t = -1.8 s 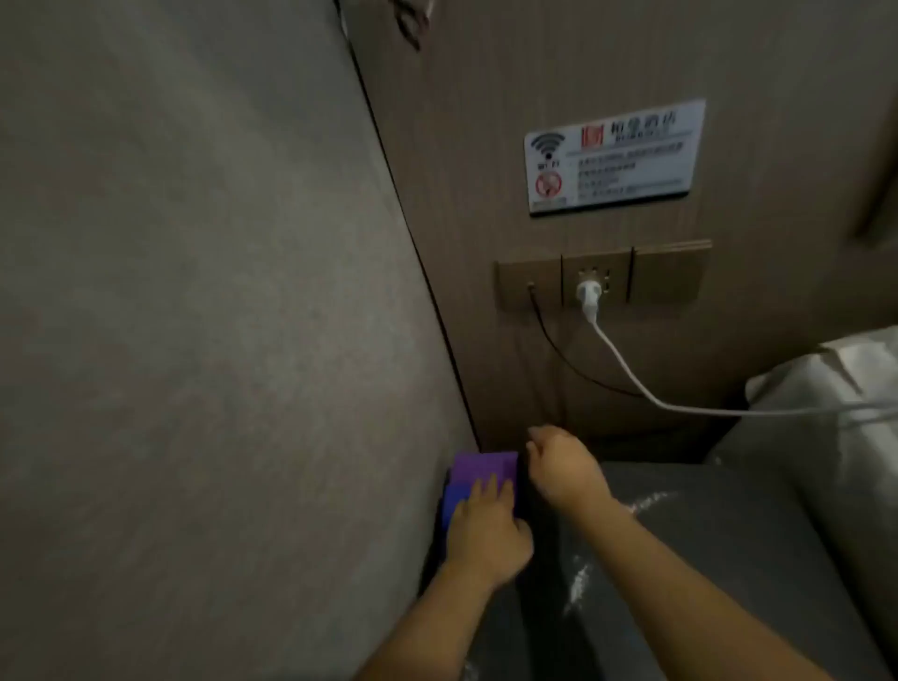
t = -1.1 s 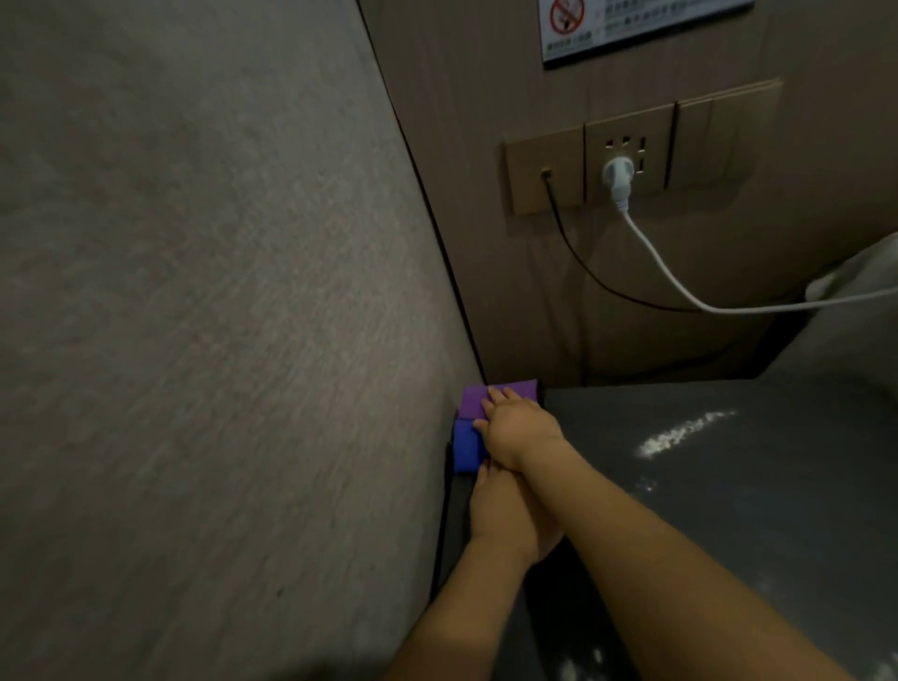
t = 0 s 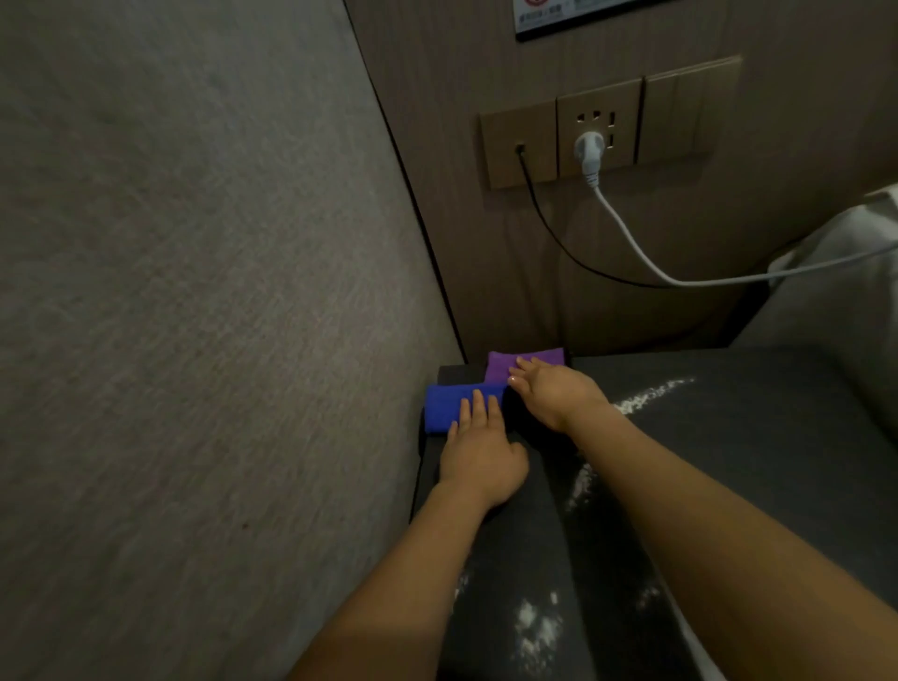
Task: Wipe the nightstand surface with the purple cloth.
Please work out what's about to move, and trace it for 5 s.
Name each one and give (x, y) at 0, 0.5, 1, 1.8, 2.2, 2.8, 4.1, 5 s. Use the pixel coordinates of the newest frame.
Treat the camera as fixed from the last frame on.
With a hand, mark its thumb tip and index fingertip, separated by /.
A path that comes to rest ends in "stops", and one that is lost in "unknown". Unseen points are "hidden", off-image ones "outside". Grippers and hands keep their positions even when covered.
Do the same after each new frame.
purple folded cloth: (526, 369) (563, 370) (573, 366) (715, 354) (774, 355) (782, 376) (471, 428) (532, 437)
blue folded cloth: (464, 407) (467, 395) (472, 381) stops
left hand: (511, 442)/(489, 391) (511, 427)/(488, 379) (551, 407)/(555, 346) (706, 402)/(689, 347) (762, 400)/(739, 346) (772, 431)/(742, 366) (469, 477)/(461, 417) (531, 496)/(513, 429)
right hand: (516, 380)/(510, 364) (545, 383)/(542, 362) (566, 400)/(547, 362) (719, 381)/(683, 351) (776, 384)/(742, 343) (777, 405)/(748, 365) (471, 455)/(462, 416) (530, 463)/(514, 423)

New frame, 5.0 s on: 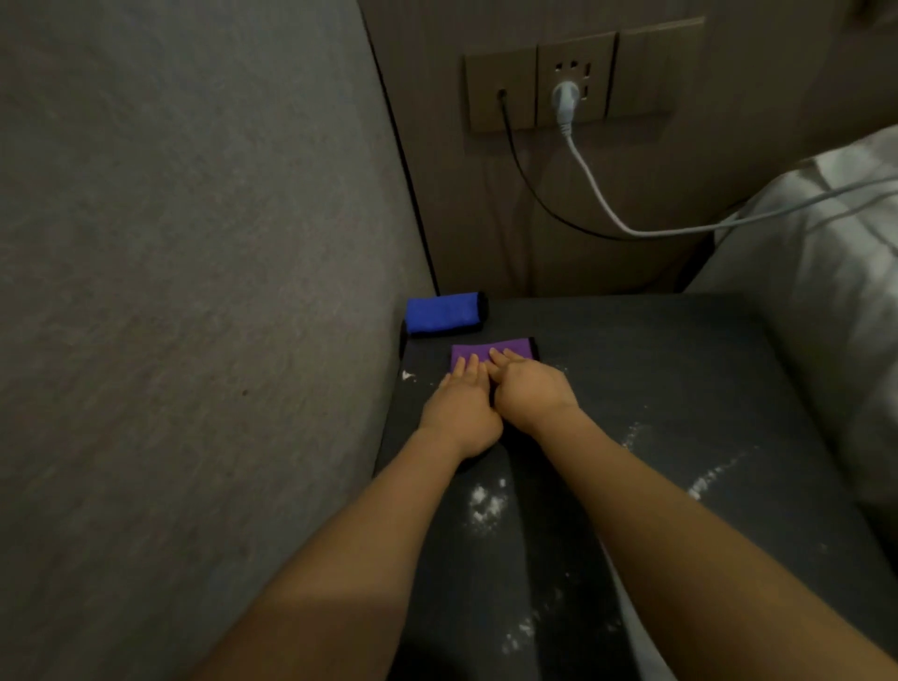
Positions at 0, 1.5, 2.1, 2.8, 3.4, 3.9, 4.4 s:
purple folded cloth: (494, 357) (631, 376) (457, 363) (416, 379) (531, 393) (648, 394) (743, 408)
left hand: (490, 409)/(479, 355) (628, 425)/(611, 366) (454, 410)/(443, 358) (421, 431)/(403, 377) (533, 457)/(519, 392) (656, 458)/(630, 390) (747, 471)/(721, 398)
right hand: (492, 383)/(480, 351) (622, 392)/(613, 367) (448, 378)/(447, 358) (413, 400)/(406, 372) (530, 427)/(516, 386) (653, 425)/(629, 382) (754, 448)/(724, 396)

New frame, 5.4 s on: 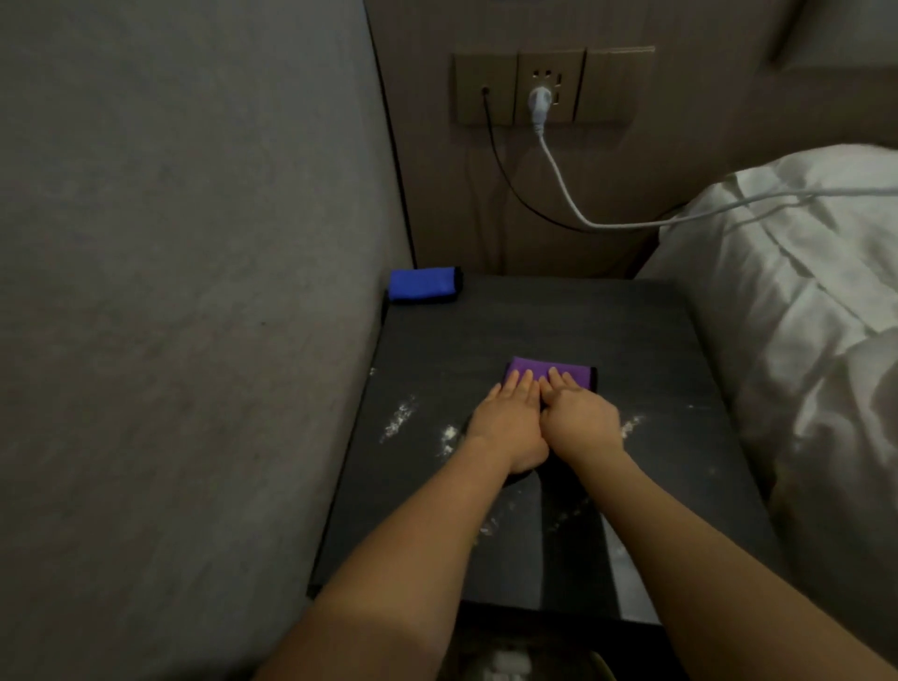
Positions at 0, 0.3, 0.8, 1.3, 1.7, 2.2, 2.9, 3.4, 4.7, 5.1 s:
purple folded cloth: (550, 378) (461, 367) (403, 350) (398, 382) (499, 391) (629, 389) (700, 415) (626, 427) (393, 399) (401, 426)
left hand: (543, 427)/(535, 370) (464, 417)/(447, 361) (405, 395)/(387, 348) (406, 434)/(383, 382) (500, 444)/(484, 387) (629, 436)/(610, 384) (690, 472)/(678, 408) (615, 487)/(605, 416) (387, 453)/(378, 398) (398, 489)/(388, 424)
right hand: (542, 394)/(538, 369) (451, 382)/(450, 360) (400, 368)/(391, 343) (398, 401)/(388, 372) (501, 413)/(486, 381) (633, 415)/(613, 382) (697, 441)/(682, 408) (617, 444)/(610, 417) (378, 415)/(384, 394) (394, 444)/(391, 422)

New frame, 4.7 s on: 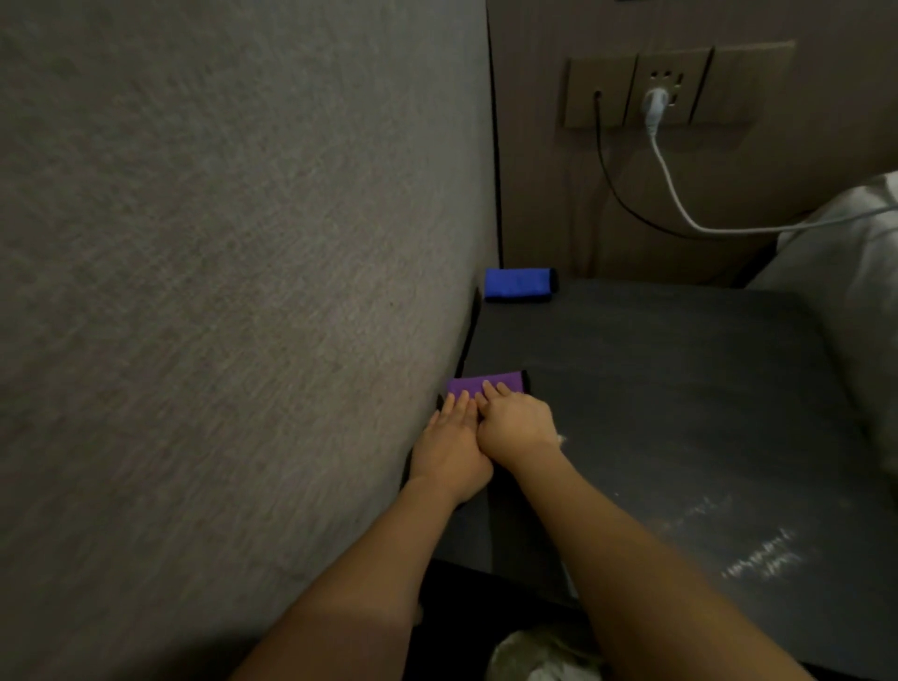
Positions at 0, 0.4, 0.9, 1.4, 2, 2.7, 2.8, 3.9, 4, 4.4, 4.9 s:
purple folded cloth: (487, 390) (495, 417) (619, 446) (788, 463) (853, 490) (819, 527) (801, 524) (485, 408) (473, 405) (461, 434) (569, 430)
left hand: (480, 442)/(472, 388) (491, 476)/(482, 413) (617, 509)/(604, 440) (785, 535)/(761, 455) (837, 568)/(821, 479) (817, 611)/(790, 507) (798, 610)/(775, 506) (490, 467)/(469, 403) (479, 466)/(455, 402) (471, 498)/(446, 434) (568, 495)/(552, 425)
right hand: (473, 403)/(476, 386) (488, 432)/(484, 412) (613, 466)/(599, 440) (781, 484)/(757, 455) (850, 518)/(825, 480) (811, 582)/(795, 509) (792, 574)/(779, 506) (481, 436)/(476, 401) (469, 435)/(463, 399) (463, 466)/(451, 431) (570, 471)/(556, 420)

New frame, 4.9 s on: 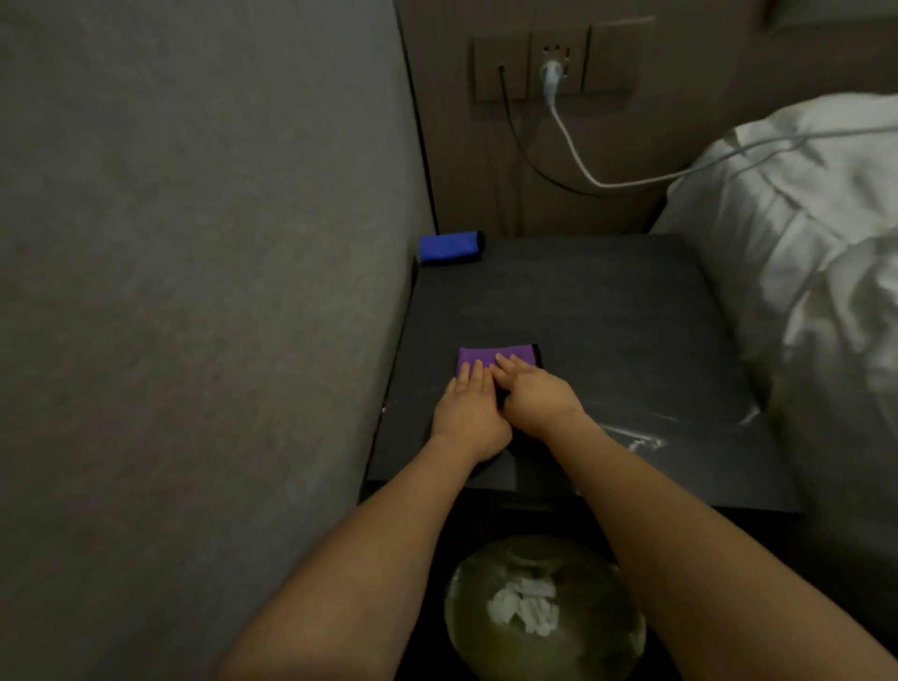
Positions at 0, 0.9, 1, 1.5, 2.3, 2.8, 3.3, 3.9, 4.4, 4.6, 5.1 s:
purple folded cloth: (498, 361) (721, 399) (708, 406) (574, 398) (410, 401) (461, 412) (534, 414) (659, 416) (727, 416) (740, 431) (693, 450)
left hand: (500, 414)/(484, 360) (709, 459)/(697, 391) (692, 463)/(684, 396) (561, 452)/(553, 389) (413, 456)/(395, 402) (462, 471)/(446, 409) (535, 475)/(517, 409) (658, 480)/(636, 409) (723, 481)/(705, 409) (731, 496)/(712, 421) (680, 520)/(664, 439)
right hand: (501, 395)/(487, 356) (717, 433)/(705, 393) (703, 437)/(694, 398) (565, 418)/(558, 389) (402, 421)/(400, 398) (457, 433)/(448, 407) (535, 435)/(519, 406) (661, 443)/(640, 407) (727, 442)/(708, 407) (736, 458)/(719, 423) (686, 477)/(670, 439)

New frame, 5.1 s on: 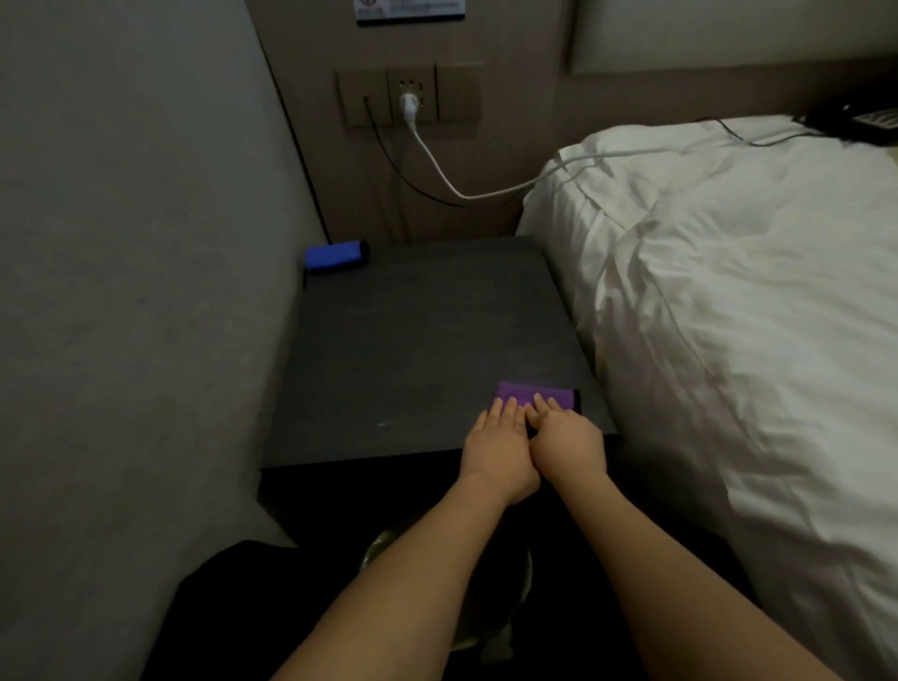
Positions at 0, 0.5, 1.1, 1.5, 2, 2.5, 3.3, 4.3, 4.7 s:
purple folded cloth: (537, 399) (413, 404) (316, 411) (314, 420) (363, 421) (510, 404) (520, 415) (310, 427) (373, 429)
left hand: (531, 456)/(517, 394) (407, 460)/(397, 401) (319, 465)/(298, 411) (311, 473)/(297, 422) (361, 480)/(347, 422) (503, 464)/(494, 401) (512, 482)/(499, 412) (291, 469)/(292, 423) (356, 450)/(361, 422)
right hand: (533, 421)/(523, 395) (403, 425)/(402, 401) (306, 427)/(311, 408) (319, 461)/(303, 420) (375, 463)/(351, 418) (519, 445)/(496, 397) (519, 446)/(505, 412) (326, 460)/(298, 435) (388, 450)/(358, 433)

